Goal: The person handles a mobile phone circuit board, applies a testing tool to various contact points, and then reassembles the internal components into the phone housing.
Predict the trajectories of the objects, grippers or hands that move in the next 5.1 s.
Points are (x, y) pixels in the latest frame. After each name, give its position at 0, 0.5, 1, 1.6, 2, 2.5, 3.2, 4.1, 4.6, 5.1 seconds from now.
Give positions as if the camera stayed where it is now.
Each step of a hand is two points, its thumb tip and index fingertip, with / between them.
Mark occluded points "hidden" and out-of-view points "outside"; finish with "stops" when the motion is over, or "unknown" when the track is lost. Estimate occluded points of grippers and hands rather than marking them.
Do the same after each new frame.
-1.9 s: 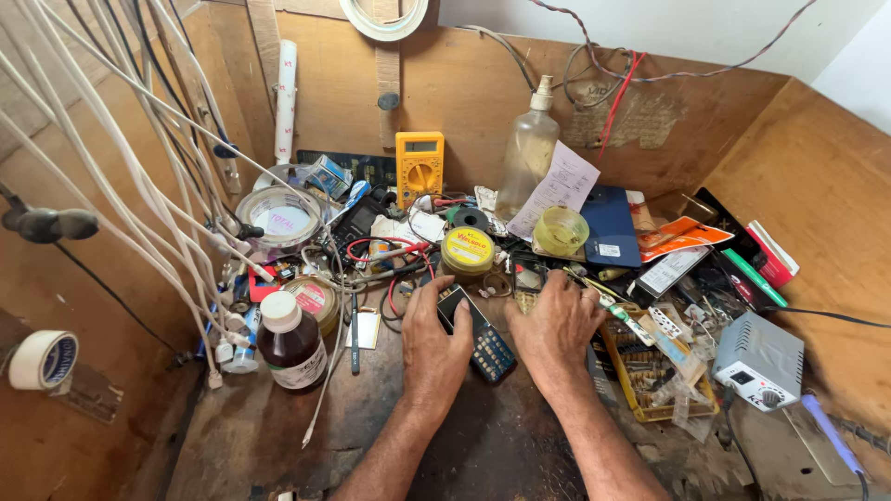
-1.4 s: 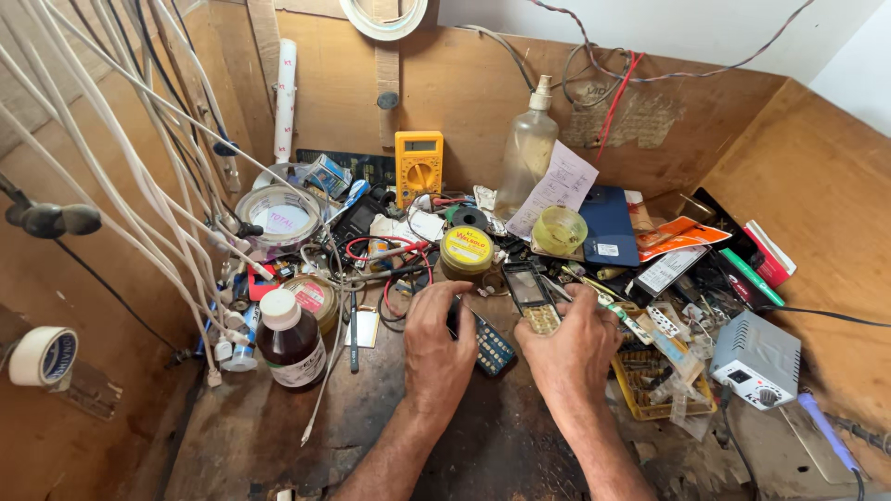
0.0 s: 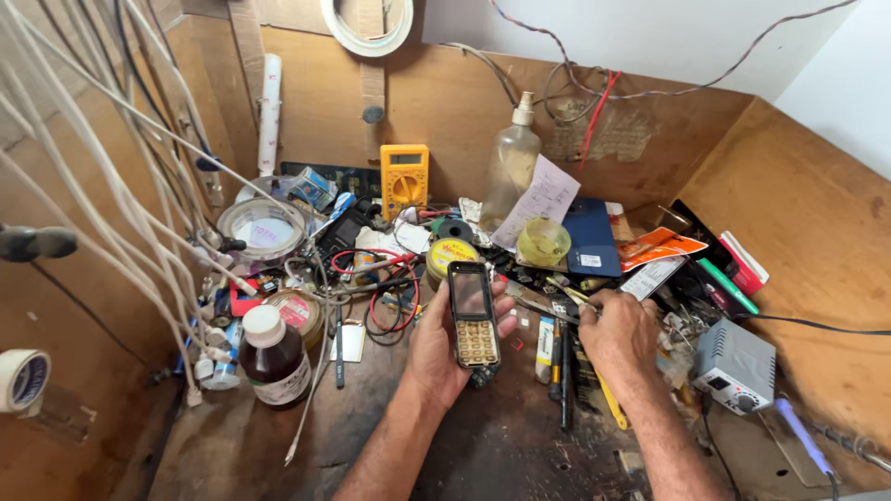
black phone front housing: (473, 315) (480, 320) (476, 318) (462, 316) (448, 299) (422, 291) (414, 289) (498, 293) (501, 299) (509, 307)
beige rubber keypad: (476, 342) (489, 347) (482, 346) (470, 339) (457, 324) (432, 316) (425, 315) (507, 322) (507, 328) (511, 337)
white and green toothbrush: (583, 302) (567, 292) (499, 299) (490, 324) (484, 366) (479, 344) (503, 373) (551, 302) (534, 312) (538, 312)
left hand: (439, 280)/(481, 272) (448, 287)/(474, 274) (449, 286)/(468, 274) (426, 284)/(453, 274) (411, 272)/(437, 258) (384, 267)/(416, 253) (376, 262)/(390, 232) (487, 299)/(492, 289) (487, 300)/(495, 294) (494, 307)/(504, 307)
right hand: (584, 309)/(593, 306) (561, 296)/(565, 283) (494, 320)/(488, 291) (503, 340)/(496, 305) (488, 370)/(484, 339) (474, 371)/(467, 336) (483, 368)/(478, 347) (523, 321)/(529, 324) (515, 333)/(521, 299) (515, 349)/(523, 313)

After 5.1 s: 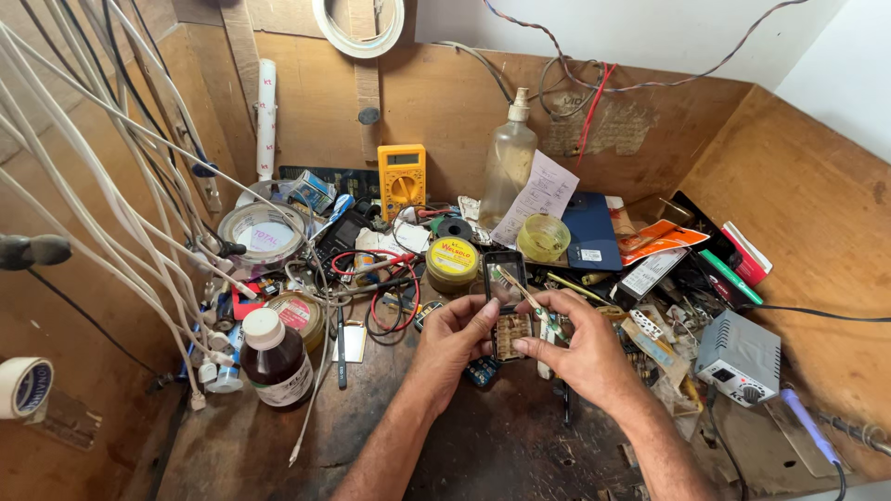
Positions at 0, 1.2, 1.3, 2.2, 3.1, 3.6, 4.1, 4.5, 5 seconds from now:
black phone front housing: (508, 305) (505, 308) (505, 306) (493, 311) (499, 309) (497, 308) (500, 303) (497, 299) (468, 302)
beige rubber keypad: (511, 335) (508, 339) (511, 335) (511, 337) (514, 339) (515, 348) (512, 339) (512, 328) (534, 322)
white and green toothbrush: (537, 309) (529, 319) (534, 313) (550, 301) (540, 310) (547, 312) (551, 304) (562, 293) (572, 290)
left hand: (493, 305)/(503, 305) (485, 306)/(493, 308) (484, 305)/(491, 307) (508, 337)/(487, 298) (488, 302)/(497, 299) (487, 305)/(499, 303) (477, 296)/(502, 278) (471, 293)/(503, 289) (436, 285)/(465, 261)
right hand: (515, 347)/(522, 310) (514, 351)/(532, 314) (515, 348)/(534, 314) (531, 322)/(529, 316) (522, 335)/(522, 310) (527, 337)/(529, 325) (524, 325)/(528, 320) (535, 313)/(539, 307) (551, 303)/(563, 298)

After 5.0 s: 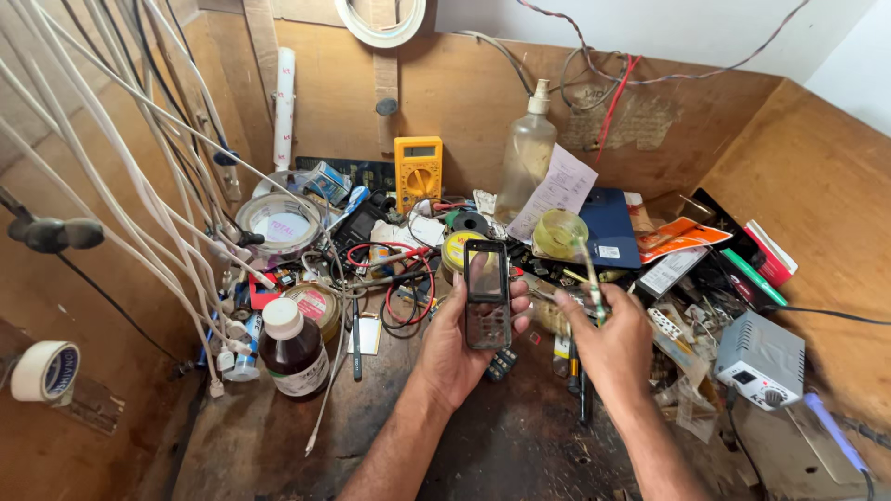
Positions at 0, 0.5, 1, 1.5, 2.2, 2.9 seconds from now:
black phone front housing: (486, 295) (497, 291) (580, 266) (557, 270) (524, 251) (459, 211)
white and green toothbrush: (593, 285) (552, 332) (632, 316) (599, 318) (542, 291) (496, 278)
left hand: (454, 277)/(484, 253) (468, 276)/(494, 257) (550, 256)/(568, 234) (534, 257)/(551, 238) (492, 239)/(519, 228) (428, 196)/(445, 182)
right hand: (571, 298)/(583, 293) (558, 346)/(554, 314) (624, 326)/(620, 296) (597, 328)/(593, 301) (550, 301)/(548, 277) (509, 285)/(505, 260)

